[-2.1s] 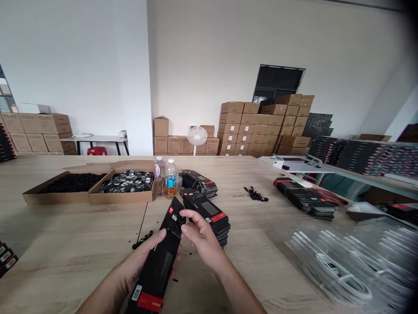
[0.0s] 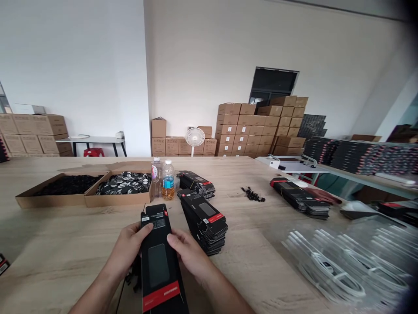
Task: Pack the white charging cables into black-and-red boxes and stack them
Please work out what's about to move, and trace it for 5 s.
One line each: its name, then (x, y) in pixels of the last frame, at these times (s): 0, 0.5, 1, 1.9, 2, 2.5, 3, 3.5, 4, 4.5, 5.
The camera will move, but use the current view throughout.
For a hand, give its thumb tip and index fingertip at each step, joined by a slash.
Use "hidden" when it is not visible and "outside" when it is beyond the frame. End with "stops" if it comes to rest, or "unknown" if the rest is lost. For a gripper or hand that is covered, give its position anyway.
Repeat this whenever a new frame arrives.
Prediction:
black-and-red box: (159, 259) (161, 270) (163, 274) (168, 281) (169, 281) (170, 280) (184, 265) (196, 299) (205, 289) (188, 230) (184, 237)
white cable in clear tray: (327, 266) (327, 266) (327, 266) (327, 266) (327, 266) (327, 266) (327, 266) (327, 266) (330, 274) (324, 276) outside
left hand: (158, 223)/(157, 227) (162, 225)/(161, 219) (169, 236)/(172, 236) (173, 246)/(176, 240) (172, 246)/(174, 234) (172, 241)/(174, 236) (166, 229)/(162, 227) (166, 283)/(196, 259) (167, 288)/(194, 259) (169, 247)/(169, 222) (158, 248)/(168, 222)
right hand: (168, 237)/(163, 232) (172, 239)/(171, 218) (178, 229)/(178, 224) (179, 232)/(182, 237) (178, 233)/(182, 238) (179, 230)/(179, 237) (191, 216)/(186, 208) (348, 293)/(330, 276) (371, 303)/(353, 297) (334, 291)/(329, 296) outside/(239, 271)

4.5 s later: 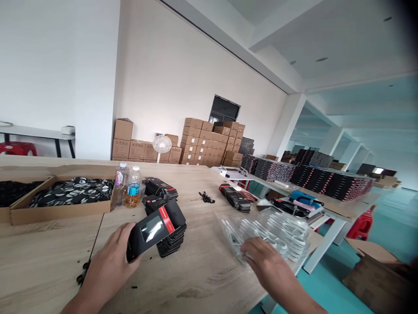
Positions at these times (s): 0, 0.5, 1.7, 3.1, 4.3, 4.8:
black-and-red box: (153, 229) (149, 237) (157, 245) (148, 275) (141, 264) hidden
white cable in clear tray: (238, 241) (200, 283) (153, 250) (150, 280) (147, 263) hidden
left hand: (133, 249)/(135, 224) (122, 251)/(134, 225) (153, 262)/(148, 233) (141, 257)/(145, 247) (136, 290)/(135, 256) unknown
right hand: (243, 251)/(241, 255) (222, 283)/(192, 255) (171, 240)/(188, 211) (164, 257)/(163, 253) (162, 238)/(158, 234) unknown

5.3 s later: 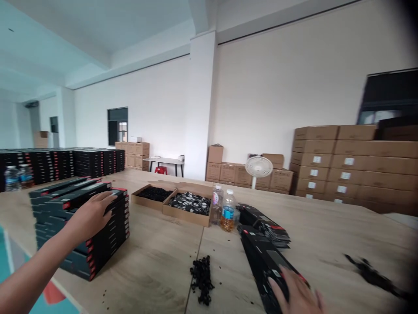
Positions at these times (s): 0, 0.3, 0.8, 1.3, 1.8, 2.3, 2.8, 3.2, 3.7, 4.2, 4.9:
black-and-red box: (104, 199) (119, 195) (119, 195) (119, 195) (119, 195) (119, 195) (119, 195) (119, 195) (119, 195) hidden hidden
black-and-red box: (274, 264) (276, 263) (202, 219) (205, 215) (222, 225) (222, 224) (221, 222) (244, 235) (243, 236) (225, 264) (226, 275)
left hand: (109, 209)/(116, 197) (205, 271)/(207, 273) (215, 247)/(215, 243) (214, 250)/(215, 242) (218, 252)/(221, 249) (223, 253)/(221, 248) (222, 250)/(222, 249) (233, 260)/(238, 270) (235, 262)/(242, 270) (220, 243)/(231, 258) (229, 257)/(242, 281)
right hand: (271, 279)/(275, 266) (282, 291)/(273, 276) (249, 300)/(235, 285) (220, 266)/(211, 266) (238, 290)/(230, 292) (237, 284)/(235, 286) (231, 263)/(233, 268) (232, 265)/(230, 274) (234, 260)/(235, 263) (230, 260)/(225, 269) (255, 248)/(252, 255)

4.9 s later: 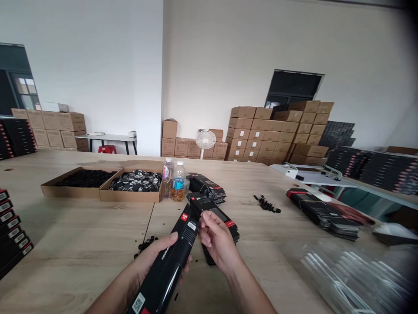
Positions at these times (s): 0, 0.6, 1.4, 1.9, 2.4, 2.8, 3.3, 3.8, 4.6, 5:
black-and-red box: (171, 260) (189, 262) (176, 256) (168, 267) (171, 273) (175, 275) (173, 270) (188, 259) outside (217, 295)
left hand: (177, 231)/(190, 248) (193, 245)/(195, 255) (174, 222)/(168, 210) (173, 223)/(175, 219) (178, 234)/(183, 232) (179, 239)/(181, 225) (176, 231)/(180, 223) (169, 222)/(166, 217) (182, 308)/(216, 287) unknown
right hand: (203, 214)/(201, 220) (194, 219)/(191, 223) (185, 226)/(184, 214) (183, 227)/(180, 228) (188, 227)/(191, 230) (188, 228)/(192, 236) (193, 227)/(180, 223) (206, 225)/(201, 210) outside/(339, 310) (350, 277)/(300, 253)

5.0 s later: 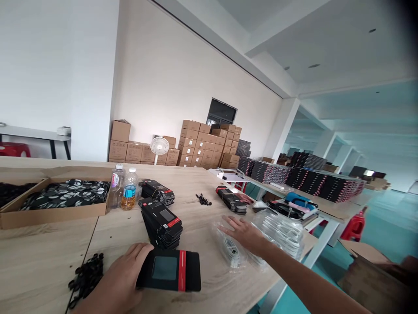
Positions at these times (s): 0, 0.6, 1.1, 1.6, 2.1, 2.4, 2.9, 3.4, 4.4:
black-and-red box: (163, 276) (161, 255) (159, 252) (160, 252) (159, 250) (158, 246) (162, 236) (159, 253) (151, 274)
white cable in clear tray: (229, 246) (229, 248) (229, 245) (230, 248) (204, 230) (187, 234) (159, 235) (155, 253) (157, 278)
right hand: (237, 232)/(217, 226) (231, 231)/(216, 231) (227, 226)/(214, 224) (235, 238)/(221, 234) (212, 237)/(203, 215) (198, 247)/(187, 218) (195, 222)/(190, 210) (170, 238)/(175, 223) (166, 258)/(161, 254)

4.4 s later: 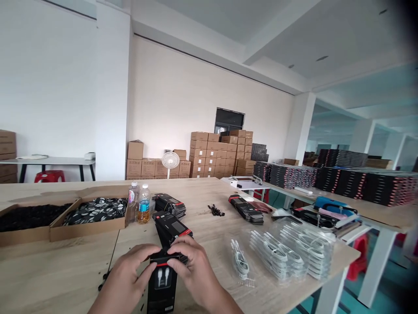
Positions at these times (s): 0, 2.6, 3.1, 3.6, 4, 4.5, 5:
black-and-red box: (163, 281) outside outside outside stops
black-and-red box: (174, 225) (174, 225) (174, 225) (174, 225) (171, 228) (84, 223) (118, 218)
left hand: (155, 261)/(162, 252) outside outside (118, 255)/(129, 249) (149, 253)/(156, 254) (113, 234)/(113, 231) (127, 245)/(128, 236)

